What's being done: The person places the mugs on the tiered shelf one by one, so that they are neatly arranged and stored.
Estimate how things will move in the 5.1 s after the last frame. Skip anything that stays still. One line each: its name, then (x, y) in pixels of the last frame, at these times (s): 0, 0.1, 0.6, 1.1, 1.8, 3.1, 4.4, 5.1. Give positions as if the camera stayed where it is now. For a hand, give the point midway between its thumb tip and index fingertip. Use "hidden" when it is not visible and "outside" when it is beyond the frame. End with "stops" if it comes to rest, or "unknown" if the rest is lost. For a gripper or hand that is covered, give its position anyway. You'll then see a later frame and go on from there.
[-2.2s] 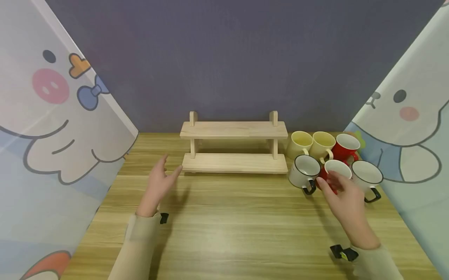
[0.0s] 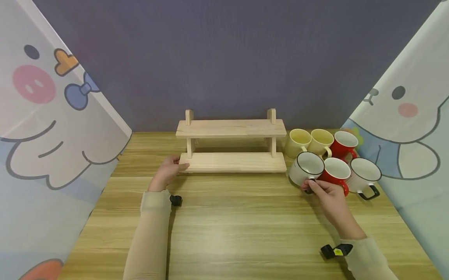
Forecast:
white mug with black rim and handle: (307, 169) (307, 168) (294, 152) (258, 136) (215, 120) (197, 117) stops
right hand: (310, 184) (311, 183) (297, 170) (260, 152) (208, 134) (184, 128) (236, 127) (280, 138)

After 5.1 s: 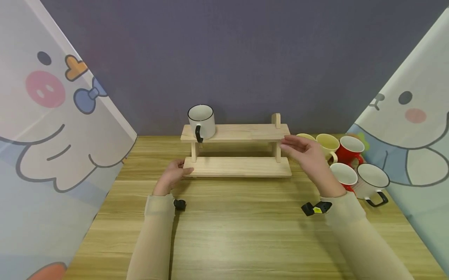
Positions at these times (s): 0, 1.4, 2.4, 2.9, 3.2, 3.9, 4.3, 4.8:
red mug with white interior: (342, 177) (342, 177) (339, 180) (337, 179) (335, 174) (314, 155) (294, 148) (273, 140)
right hand: (285, 142) (365, 181) (349, 195) (346, 193) (342, 187) (322, 168) (299, 159) (276, 152)

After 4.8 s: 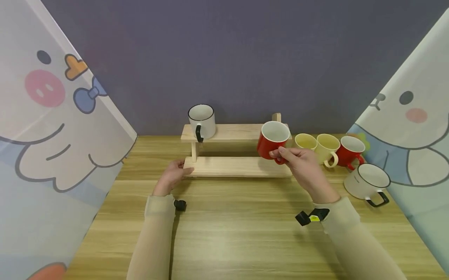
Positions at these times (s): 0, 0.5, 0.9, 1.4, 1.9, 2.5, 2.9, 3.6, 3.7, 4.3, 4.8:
red mug with white interior: (274, 140) (251, 130) (239, 121) (233, 120) stops
right hand: (277, 152) (251, 139) (236, 127) (226, 124) (225, 125) (230, 128) (245, 126) (275, 130) (280, 131) (315, 138) (347, 147)

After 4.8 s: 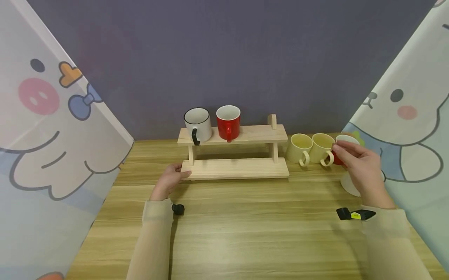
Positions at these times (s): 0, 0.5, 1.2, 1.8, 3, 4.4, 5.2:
wide white mug with black rim and handle: (352, 184) (352, 184) (352, 184) (364, 178) (350, 166) (268, 124) (258, 121)
right hand: (341, 145) (385, 161) (391, 191) (375, 195) (362, 182) (268, 135) (254, 128)

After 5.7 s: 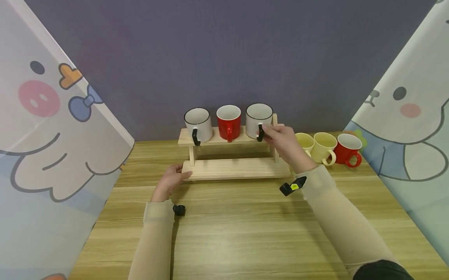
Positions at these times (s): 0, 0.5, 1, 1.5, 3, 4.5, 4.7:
right hand: (262, 128) (280, 130) (305, 135) (316, 146) (304, 154) (312, 150) (309, 155)

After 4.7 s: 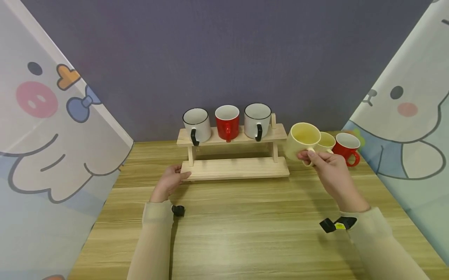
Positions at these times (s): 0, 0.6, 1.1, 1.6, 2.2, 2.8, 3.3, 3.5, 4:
pale yellow mug: (302, 142) (276, 156) (245, 165) (219, 167) (208, 160) (203, 160) stops
right hand: (307, 154) (283, 171) (252, 181) (221, 180) (205, 175) (194, 176) (194, 176) (197, 177) (216, 173)

